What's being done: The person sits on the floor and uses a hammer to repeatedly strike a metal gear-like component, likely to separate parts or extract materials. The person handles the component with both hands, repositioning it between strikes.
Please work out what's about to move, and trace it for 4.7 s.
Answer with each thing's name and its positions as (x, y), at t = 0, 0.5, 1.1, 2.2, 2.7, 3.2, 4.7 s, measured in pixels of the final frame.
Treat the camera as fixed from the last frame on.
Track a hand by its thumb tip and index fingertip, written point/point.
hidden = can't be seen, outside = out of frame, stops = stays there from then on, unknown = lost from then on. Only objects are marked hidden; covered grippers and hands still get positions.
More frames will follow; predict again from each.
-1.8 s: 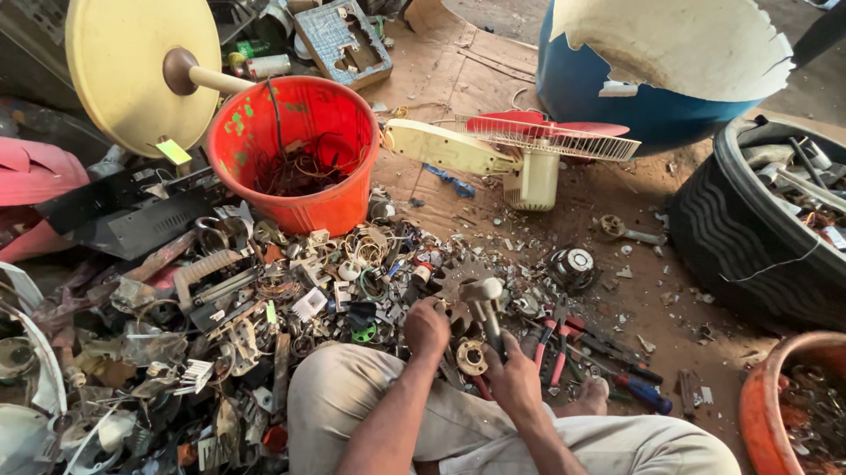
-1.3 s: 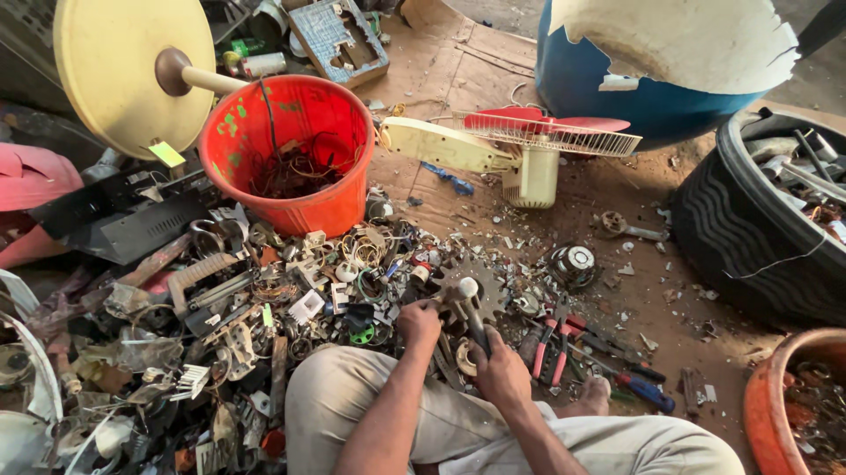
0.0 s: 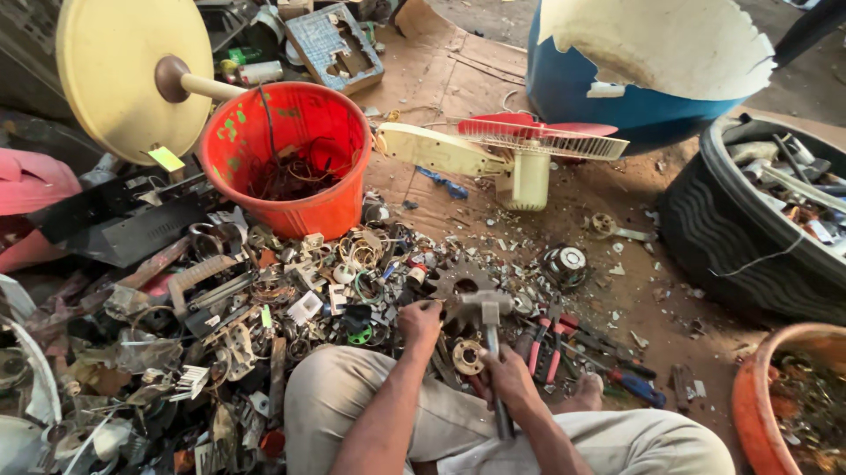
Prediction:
steel hammer with dark handle: (493, 348) (495, 356) (510, 356) stops
small brass metal component: (435, 303) (424, 308) (420, 305) (430, 333) (431, 337) (459, 337) (512, 388)
small metal scrap fragment: hidden hidden (443, 297) outside outside hidden hidden
left hand: (437, 302)/(433, 304) (426, 307)/(425, 307) (423, 307)/(417, 303) (434, 313)/(433, 312) (438, 320)/(435, 319) (468, 329)/(465, 324) (526, 389)/(531, 389)
right hand: (484, 350)/(483, 358) (481, 338)/(489, 322) (445, 299)/(444, 293) outside outside (826, 408)/(820, 398) (553, 385)/(542, 382)

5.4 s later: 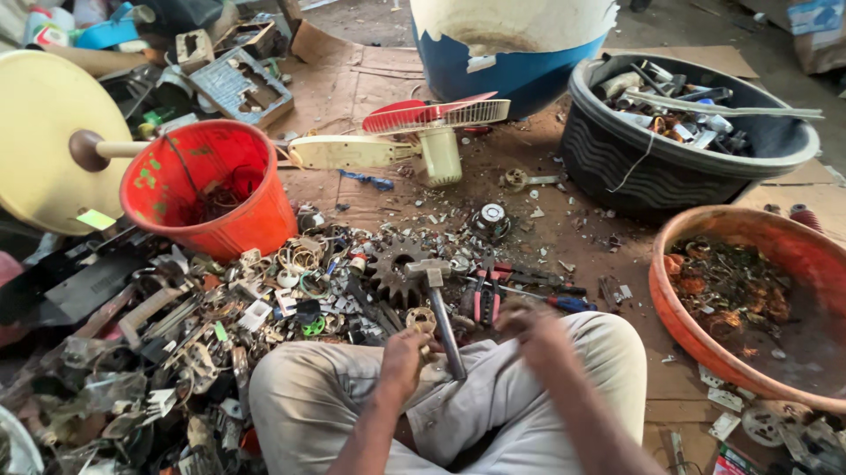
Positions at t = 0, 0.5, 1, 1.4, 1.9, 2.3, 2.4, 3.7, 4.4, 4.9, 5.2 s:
steel hammer with dark handle: (440, 311) (440, 311) (440, 311) (440, 311) (440, 311) (433, 315) (435, 316) (412, 274) (396, 281) (404, 282) (421, 271)
small brass metal component: (426, 346) (416, 338) (414, 326) (416, 323) (400, 298) (377, 287) stops
left hand: (428, 334)/(437, 328) (403, 316)/(421, 312) (398, 325)/(413, 324) (414, 315)/(425, 311) (396, 302)/(400, 302) (376, 290)/(371, 289) (373, 293)/(370, 292) stops
right hand: (516, 314)/(510, 307) (510, 328)/(504, 300) (433, 335)/(431, 320) (425, 322)/(423, 306) (422, 298)/(425, 285) (426, 303)/(426, 323) (426, 296)/(425, 315) (405, 290)/(416, 268) (400, 296)/(407, 277) (408, 300)/(417, 282) (410, 287)/(420, 270)

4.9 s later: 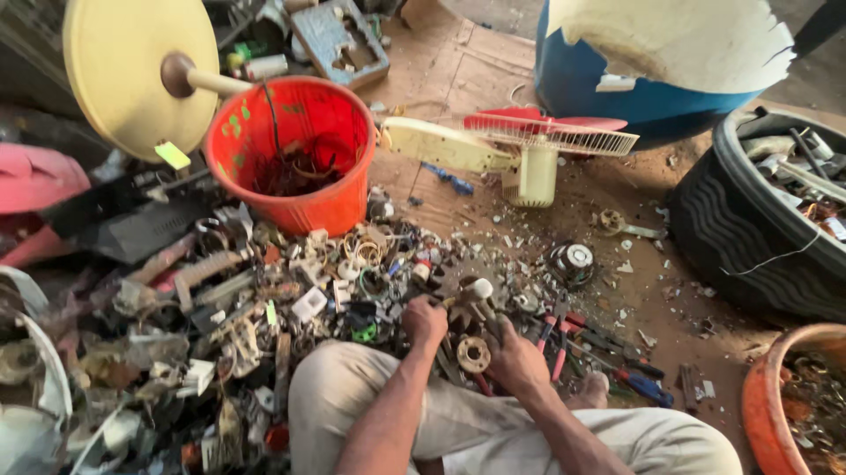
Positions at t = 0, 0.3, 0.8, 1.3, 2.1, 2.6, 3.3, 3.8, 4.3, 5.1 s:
steel hammer with dark handle: (488, 315) (518, 316) (504, 306) (494, 315) (482, 313) (478, 316) (507, 306) (492, 311) (492, 302) (483, 312)
right hand: (488, 338)/(500, 318) (500, 329)/(514, 312) (492, 328)/(508, 303) (486, 332)/(500, 307) (481, 334)/(493, 314) (481, 335)/(492, 311) (495, 324)/(508, 306) (485, 330)/(498, 310) (485, 320)/(497, 299) (482, 333)/(495, 313)

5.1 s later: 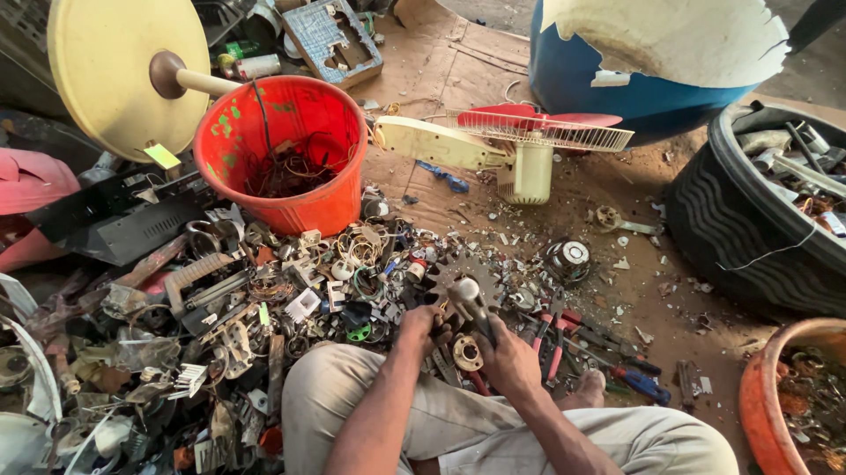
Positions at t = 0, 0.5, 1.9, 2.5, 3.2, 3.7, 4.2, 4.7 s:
steel hammer with dark handle: (477, 315) (480, 315) (485, 310) (497, 356) (513, 373) stops
small brass metal component: (439, 309) (442, 304) (439, 308) (441, 314) (482, 365) (496, 418) stops
left hand: (437, 310)/(441, 310) (439, 305)/(441, 308) (435, 305)/(439, 311) (442, 312)/(444, 314) (475, 367)/(471, 366) (488, 424)/(486, 422) (499, 429)/(494, 425) (490, 414)/(486, 407)
right hand: (476, 336)/(489, 316) (476, 331)/(487, 307) (480, 328)/(494, 305) (487, 340)/(486, 351) (495, 362)/(486, 362) (511, 419)/(501, 413) (515, 403)/(503, 404) (517, 415)/(499, 408)

